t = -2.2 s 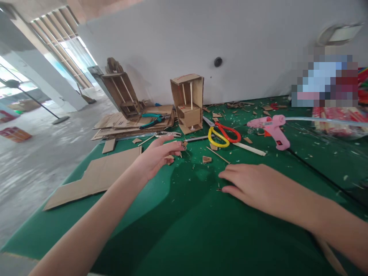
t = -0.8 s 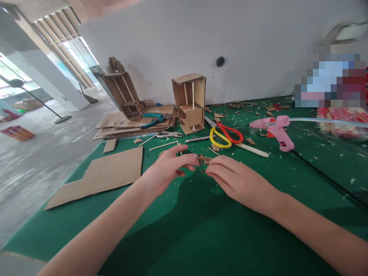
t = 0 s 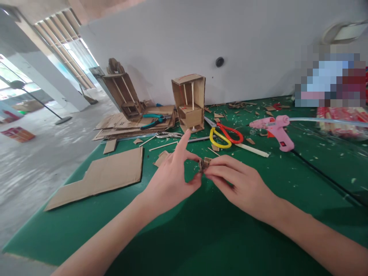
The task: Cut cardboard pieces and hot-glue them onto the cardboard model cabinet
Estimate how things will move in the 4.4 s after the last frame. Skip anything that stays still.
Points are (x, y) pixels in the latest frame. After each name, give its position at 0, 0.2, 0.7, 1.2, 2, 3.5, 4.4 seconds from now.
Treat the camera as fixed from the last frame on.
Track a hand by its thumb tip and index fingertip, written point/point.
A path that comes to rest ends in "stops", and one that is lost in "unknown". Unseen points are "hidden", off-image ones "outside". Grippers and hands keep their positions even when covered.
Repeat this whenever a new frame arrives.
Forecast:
left hand: (200, 175)/(191, 131) (201, 175)/(191, 131) (203, 177)/(194, 134) (204, 177)/(193, 133) (200, 179)/(192, 134) (197, 170)/(183, 135) (197, 161)/(192, 149)
right hand: (211, 174)/(203, 176) (212, 174)/(203, 176) (215, 169)/(207, 172) (216, 170)/(210, 173) (215, 175)/(211, 180) (225, 163)/(222, 166) (220, 166)/(216, 168)

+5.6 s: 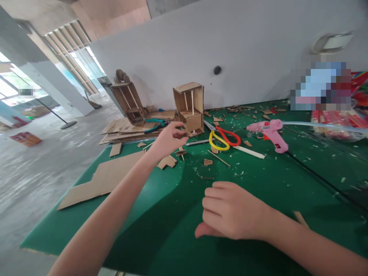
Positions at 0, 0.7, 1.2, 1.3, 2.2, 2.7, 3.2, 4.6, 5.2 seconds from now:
pink hot glue gun: (270, 130) (270, 130) (270, 130) (270, 130) (269, 128) (250, 144) (234, 163) stops
small folded cardboard piece: (184, 129) (203, 152) stops
small tapered cardboard piece: (208, 162) (207, 161) (205, 161) (206, 162) (203, 164) (197, 160) (199, 163) (201, 164) (201, 166)
left hand: (189, 139)/(185, 124) (200, 155)/(207, 145) (205, 167)/(201, 150) (207, 167)/(205, 156) (201, 165)/(205, 158) (202, 166)/(201, 156) (205, 171)/(202, 161) (205, 173)/(203, 162) (204, 174)/(203, 164)
right hand: (197, 223)/(213, 219) (212, 165)/(211, 161) (213, 164)/(211, 162) (213, 166)/(212, 164) (265, 132)/(270, 140) (242, 146)/(240, 157) (226, 171)/(222, 172) (226, 173)/(223, 171) (226, 172)/(220, 168)

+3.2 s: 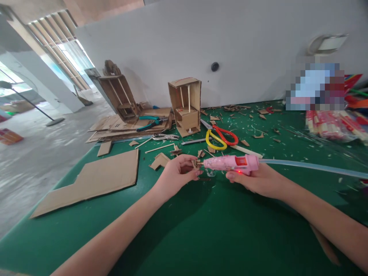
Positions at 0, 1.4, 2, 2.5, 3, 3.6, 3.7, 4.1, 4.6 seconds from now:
pink hot glue gun: (235, 164) (236, 166) (236, 165) (237, 166) (233, 169) (229, 169) stops
left hand: (202, 172)/(198, 161) (202, 174)/(200, 162) (201, 175)/(200, 164) (202, 174)/(199, 163) (198, 174)/(197, 163) (195, 175)/(198, 162) stops
right hand: (225, 172)/(220, 173) (225, 175)/(221, 172) (225, 174)/(218, 168) (225, 176)/(217, 171) (222, 178)/(209, 166) unknown

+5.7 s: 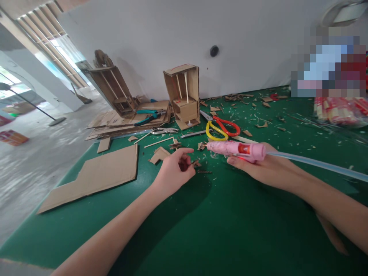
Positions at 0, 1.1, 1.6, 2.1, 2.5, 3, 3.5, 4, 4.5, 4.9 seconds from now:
pink hot glue gun: (239, 150) hidden (234, 150) (233, 149) (231, 148) (236, 147) (230, 157) (226, 161) stops
small tapered cardboard piece: (195, 163) (188, 163) (188, 163) (188, 163) (189, 163) (188, 157) (190, 159) (193, 160) stops
left hand: (193, 168)/(194, 154) (204, 251)/(214, 258) unknown

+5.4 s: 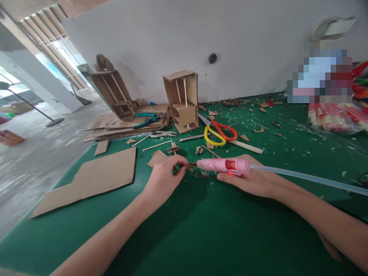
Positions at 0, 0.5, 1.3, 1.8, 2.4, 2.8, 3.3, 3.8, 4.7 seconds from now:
pink hot glue gun: (225, 166) (227, 165) (226, 167) (228, 165) (231, 158) (229, 158) (225, 165) (225, 165) (232, 155)
left hand: (182, 166)/(187, 165) (181, 165)/(186, 164) (182, 168)/(188, 167) (181, 165)/(185, 165) (181, 166)/(186, 164) (181, 169)/(187, 166) (183, 169)/(186, 154) stops
right hand: (217, 175)/(209, 173) (219, 175)/(205, 166) (217, 177)/(209, 176) (220, 175)/(204, 166) (219, 166)/(218, 173) (218, 168)/(227, 178) (216, 175)/(210, 173) (217, 174)/(211, 175) (219, 161)/(227, 174)

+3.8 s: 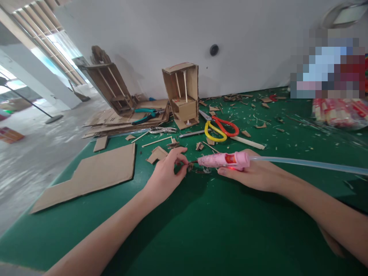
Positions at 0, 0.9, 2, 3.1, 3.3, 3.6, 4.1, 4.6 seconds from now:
pink hot glue gun: (227, 160) (233, 150) (235, 146) (230, 165) (230, 165) (227, 167) stops
left hand: (183, 165)/(187, 151) (185, 167)/(185, 151) (189, 168)/(196, 160) (190, 170)/(191, 167) stops
right hand: (218, 169)/(212, 171) (220, 156)/(228, 170) (223, 151)/(227, 159) (221, 177)/(207, 166) (222, 177)/(204, 166) (220, 178)/(212, 176) (220, 179)/(210, 176) (221, 179)/(210, 173)

